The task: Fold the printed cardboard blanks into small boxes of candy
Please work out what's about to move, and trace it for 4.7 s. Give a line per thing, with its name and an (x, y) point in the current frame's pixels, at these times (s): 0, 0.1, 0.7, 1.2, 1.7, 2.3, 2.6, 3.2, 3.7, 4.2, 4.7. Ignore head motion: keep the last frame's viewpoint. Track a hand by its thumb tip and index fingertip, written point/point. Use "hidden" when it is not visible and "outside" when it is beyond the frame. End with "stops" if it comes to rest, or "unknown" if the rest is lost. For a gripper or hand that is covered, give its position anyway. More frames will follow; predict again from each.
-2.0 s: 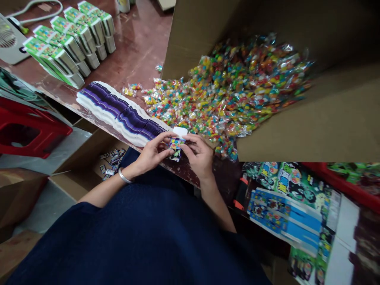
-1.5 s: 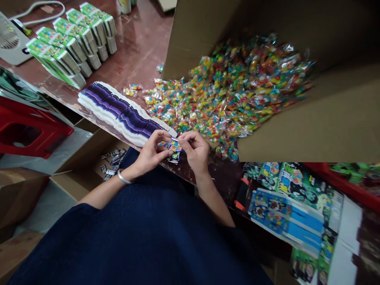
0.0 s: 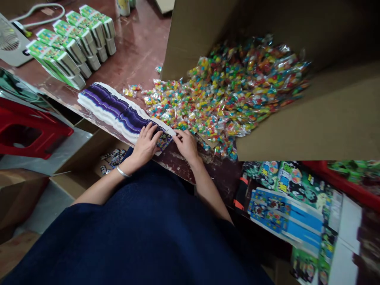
small purple printed candy box: (166, 141) (166, 140) (170, 147) (167, 147) (168, 144) (169, 151) (169, 152) (169, 154) (168, 159) (171, 151) (175, 148)
left hand: (157, 147)/(161, 133) (157, 148)/(161, 133) (168, 155)/(174, 147) (166, 154)/(174, 145) (170, 145)/(168, 145) (172, 155)/(169, 139) (172, 153)/(163, 138) (170, 155)/(170, 134) (170, 158)/(167, 149) (164, 155)/(166, 144) (172, 153)/(172, 145)
right hand: (173, 136)/(172, 132) (174, 134)/(174, 133) (182, 140)/(181, 132) (170, 153)/(169, 138) (171, 146)/(175, 141) (176, 141)/(174, 143) (176, 139)/(180, 139) (174, 136)/(177, 141) (175, 148)/(175, 149) (187, 141)/(187, 137) (193, 130)/(195, 133)

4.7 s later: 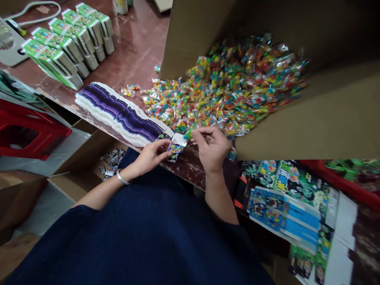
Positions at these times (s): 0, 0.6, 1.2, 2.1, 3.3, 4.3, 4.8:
small purple printed candy box: hidden hidden hidden hidden (164, 140) (169, 146) (173, 143)
clear packet of colorful candy: (189, 135) (179, 142) hidden hidden hidden hidden hidden
left hand: (172, 153)/(172, 145) (170, 153)/(172, 142) (172, 151)/(172, 136) (168, 152)/(171, 136) (156, 146)/(159, 132) (169, 148)/(175, 143) (172, 145)/(172, 142)
right hand: (193, 131)/(195, 133) (180, 139)/(179, 143) (180, 143)/(179, 138) (175, 138)/(178, 141) (172, 135)/(171, 130) (175, 147)/(176, 133) (176, 145)/(182, 137)

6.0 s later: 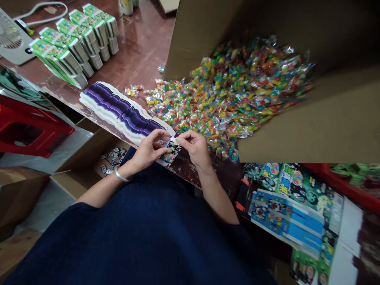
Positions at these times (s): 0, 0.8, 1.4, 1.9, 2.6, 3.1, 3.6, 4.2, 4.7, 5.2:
small purple printed candy box: (171, 151) (172, 159) (174, 144) (174, 140) (174, 148) (172, 149) hidden hidden hidden hidden
small purple printed candy box: hidden (167, 137) hidden hidden hidden hidden (164, 141) (169, 140) (172, 147) (171, 145)
left hand: (171, 150)/(168, 138) (169, 156)/(166, 147) (171, 151)/(172, 141) (173, 146)/(168, 132) (174, 151)/(168, 136) (171, 151)/(174, 135) (127, 150)/(131, 143) (162, 148)/(162, 140) (171, 151)/(177, 144) (174, 146)/(175, 144)
right hand: (175, 138)/(178, 140) (186, 129)/(189, 125) (197, 124)/(199, 123) (181, 135)/(180, 132) (177, 139)/(182, 142) (178, 137)/(178, 142) (175, 137)/(173, 134) (182, 133)/(182, 136) (182, 142)/(183, 131) (178, 145)/(185, 138)

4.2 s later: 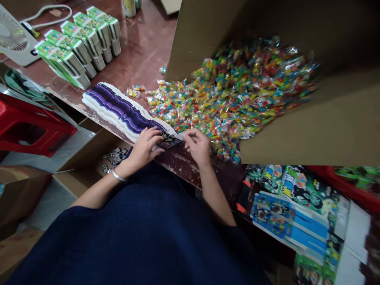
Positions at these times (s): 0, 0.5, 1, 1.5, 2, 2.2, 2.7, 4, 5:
small purple printed candy box: (170, 140) (173, 148) (172, 145) (174, 146) (171, 151) (170, 149) (169, 151) (178, 143) (173, 149)
left hand: (163, 148)/(163, 140) (172, 151)/(178, 145) (174, 146)/(175, 145) (172, 148)/(171, 131) (171, 147)/(165, 137) (168, 147)/(166, 137) (169, 148)/(171, 138) (175, 149)/(173, 145) (174, 151)/(167, 136)
right hand: (183, 134)/(183, 137) (183, 143)/(184, 132) (179, 146)/(186, 138) (179, 141)/(181, 133) (177, 139)/(181, 139) (172, 138)/(177, 139) (174, 143)/(176, 144) (192, 133)/(194, 129) (177, 140)/(181, 140)

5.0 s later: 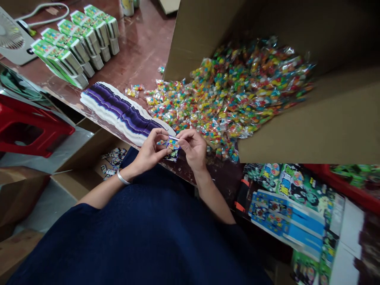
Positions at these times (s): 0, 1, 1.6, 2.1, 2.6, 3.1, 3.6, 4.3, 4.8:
small purple printed candy box: hidden (164, 141) (168, 142) (171, 148) (168, 146) (171, 143) (169, 151) (169, 150) (168, 155)
left hand: (174, 151)/(166, 136) (124, 153)/(132, 148) (158, 148)/(161, 136) (169, 151)/(175, 145) (172, 147)/(172, 146) (169, 146)/(166, 128) (171, 149)/(163, 138) (167, 150)/(170, 134) (167, 151)/(159, 145)
right hand: (177, 139)/(180, 140) (179, 138)/(175, 136) (179, 135)/(180, 136) (183, 139)/(182, 131) (175, 144)/(182, 137) (173, 140)/(178, 129) (176, 139)/(181, 137) (174, 136)/(176, 143) (189, 138)/(190, 134)

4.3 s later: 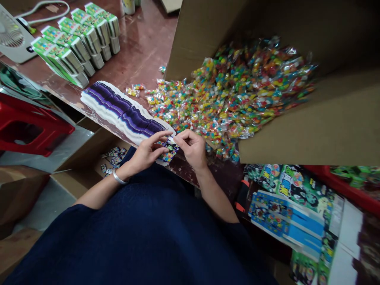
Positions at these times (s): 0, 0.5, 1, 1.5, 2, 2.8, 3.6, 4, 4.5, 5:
small purple printed candy box: (169, 150) (168, 155) (171, 143) (168, 141) (175, 143) (173, 150) (167, 150) hidden hidden hidden
small purple printed candy box: hidden (166, 137) hidden hidden hidden hidden hidden (164, 140) (168, 140) (170, 151)
left hand: (168, 150)/(171, 134) (167, 151)/(160, 145) (167, 151)/(167, 145) (166, 148)/(164, 141) (171, 151)/(171, 145) (175, 152)/(168, 137) (168, 151)/(168, 140) (134, 149)/(137, 138) (159, 145)/(159, 136) (171, 156)/(169, 153)
right hand: (175, 136)/(177, 143) (190, 138)/(190, 134) (199, 136)/(195, 132) (188, 139)/(190, 139) (181, 137)/(182, 138) (179, 140)/(184, 138) (175, 143)/(172, 146) (177, 134)/(174, 130) (179, 134)/(180, 136) (183, 139)/(183, 139)

